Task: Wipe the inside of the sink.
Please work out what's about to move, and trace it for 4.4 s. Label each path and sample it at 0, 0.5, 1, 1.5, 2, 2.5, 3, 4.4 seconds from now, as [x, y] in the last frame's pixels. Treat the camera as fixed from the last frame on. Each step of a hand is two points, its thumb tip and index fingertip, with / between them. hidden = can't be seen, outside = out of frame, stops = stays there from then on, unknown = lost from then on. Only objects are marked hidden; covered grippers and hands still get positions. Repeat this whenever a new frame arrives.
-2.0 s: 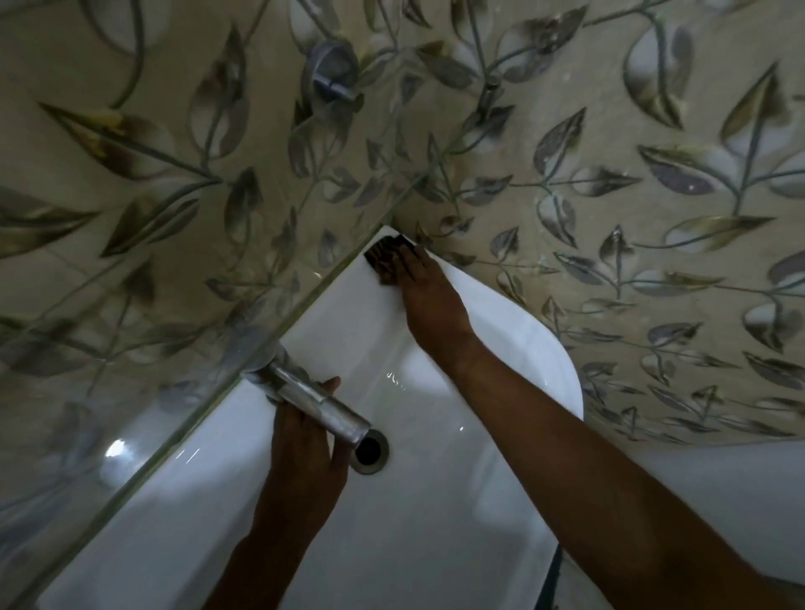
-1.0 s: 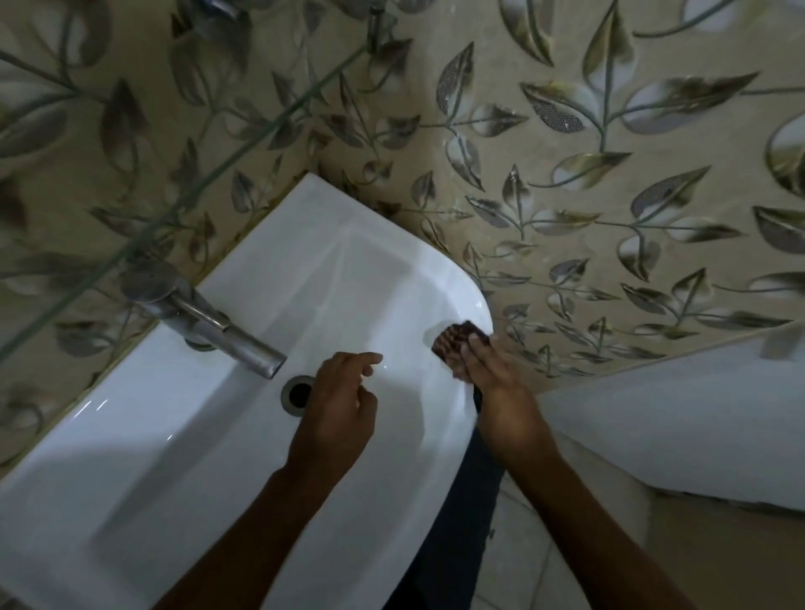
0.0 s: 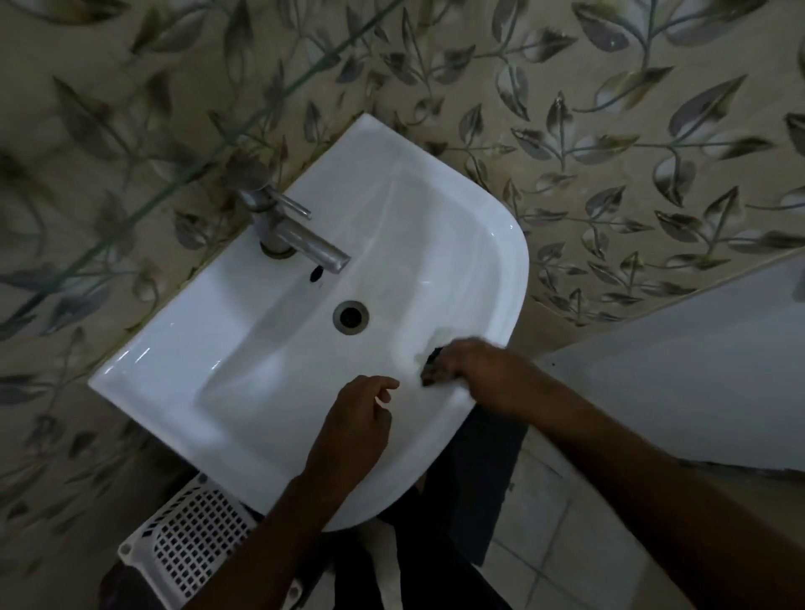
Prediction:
dark patterned rag: [436, 365] [412, 326] [407, 286] [369, 306] [422, 195] [358, 310] [431, 357] [444, 201]
left hand: [376, 408]/[396, 384] [374, 392]/[379, 370] [359, 365]/[357, 336] [350, 346]/[342, 317] [363, 330]/[355, 302] [350, 338]/[345, 309] [390, 343]/[389, 316] [413, 291]/[407, 261]
right hand: [465, 389]/[434, 378] [415, 338]/[414, 313] [425, 299]/[407, 276] [377, 323]/[361, 310] [423, 214]/[412, 189] [369, 318]/[351, 311] [461, 347]/[432, 346] [472, 222]/[444, 199]

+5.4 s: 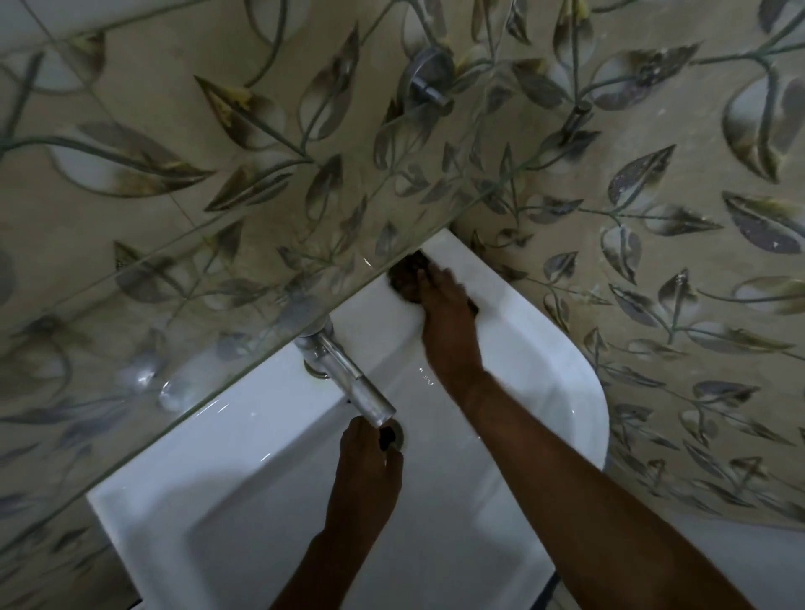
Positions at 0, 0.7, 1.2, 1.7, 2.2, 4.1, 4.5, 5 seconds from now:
dark patterned rag: [415, 278] [423, 350] [460, 318] [371, 432] [433, 422] [328, 395] [210, 526] [357, 434]
left hand: [396, 445]/[392, 415] [365, 464]/[361, 424] [356, 467]/[354, 430] [350, 475]/[350, 437] [354, 489]/[352, 451] [178, 529]/[185, 498] [158, 547]/[172, 521] [100, 603]/[120, 575]
right hand: [440, 308]/[427, 277] [414, 366]/[422, 352] [438, 321]/[448, 319] [374, 445]/[367, 419] [440, 440]/[433, 406] [328, 432]/[323, 392] [190, 570]/[187, 546] [356, 463]/[352, 438]

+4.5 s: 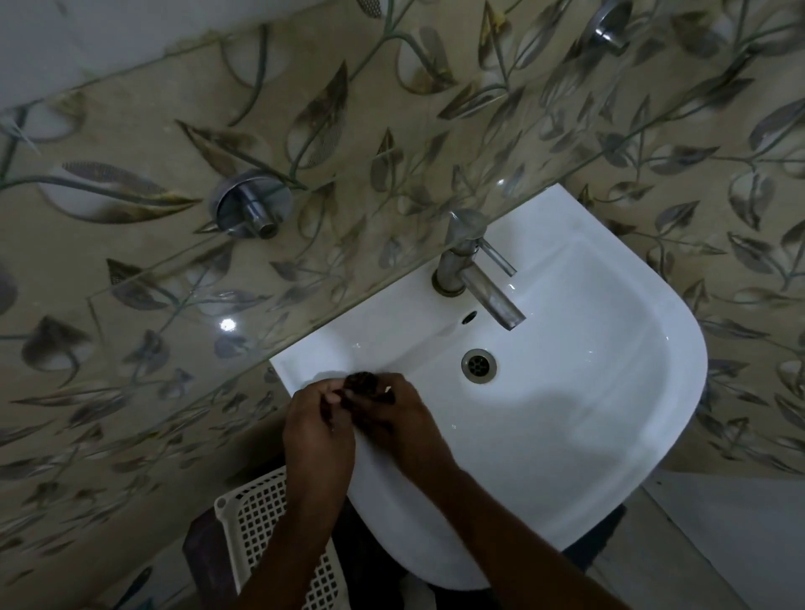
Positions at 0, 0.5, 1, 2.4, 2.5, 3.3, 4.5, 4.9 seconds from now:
dark patterned rag: [365, 392] [458, 358] [333, 444] [340, 433] [359, 466] [530, 509] [661, 301] [584, 252]
left hand: [334, 395]/[343, 380] [301, 422]/[311, 408] [298, 456]/[305, 427] [318, 488]/[325, 468] [319, 499]/[321, 477] [502, 511]/[509, 475] [595, 410]/[610, 377] [570, 415]/[579, 383]
right hand: [351, 421]/[347, 404] [457, 380]/[452, 362] [341, 468]/[326, 441] [342, 458]/[338, 429] [361, 495]/[359, 460] [520, 541]/[515, 517] [672, 321]/[658, 302] [603, 281]/[589, 255]

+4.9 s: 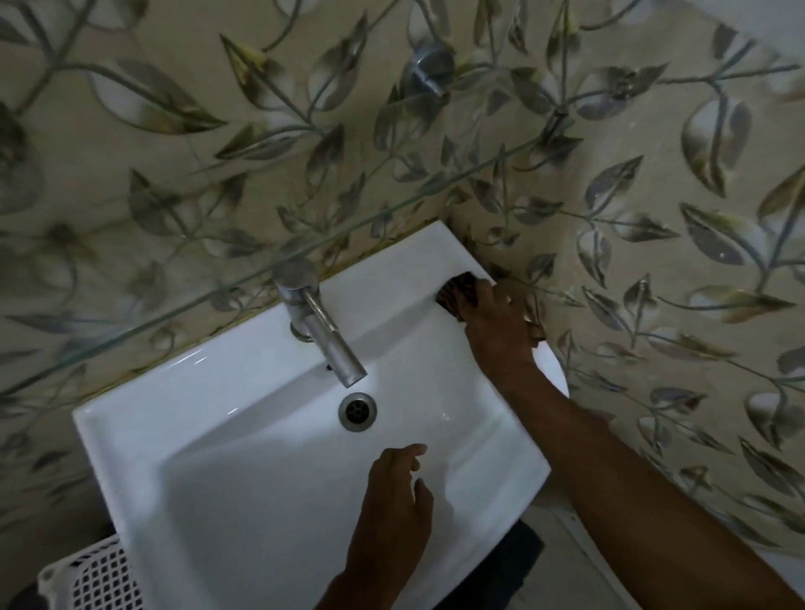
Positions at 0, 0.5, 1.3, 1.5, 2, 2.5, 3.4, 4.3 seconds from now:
dark patterned rag: [463, 296] [333, 425] [271, 438] [289, 448] [330, 405] [236, 539] [132, 413] [132, 518]
left hand: [421, 479]/[431, 444] [358, 473]/[361, 438] [291, 461]/[293, 437] [262, 472]/[268, 440] [231, 504]/[237, 464] [133, 522]/[143, 493] [64, 541]/[84, 514] [84, 560]/[89, 515]
right hand: [480, 327]/[468, 299] [352, 445]/[343, 425] [288, 455]/[295, 438] [269, 485]/[290, 465] [325, 430]/[330, 412] [238, 562]/[252, 535] [148, 438]/[141, 406] [102, 555]/[127, 530]

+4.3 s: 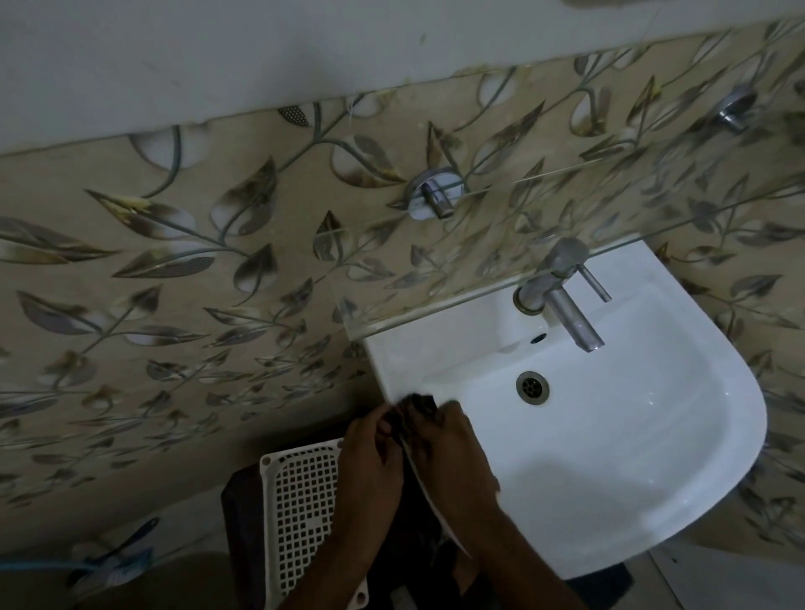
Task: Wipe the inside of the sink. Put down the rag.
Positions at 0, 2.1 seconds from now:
dark patterned rag: [416, 414] [292, 531]
right hand: [401, 434]/[408, 423] [303, 554]/[294, 539]

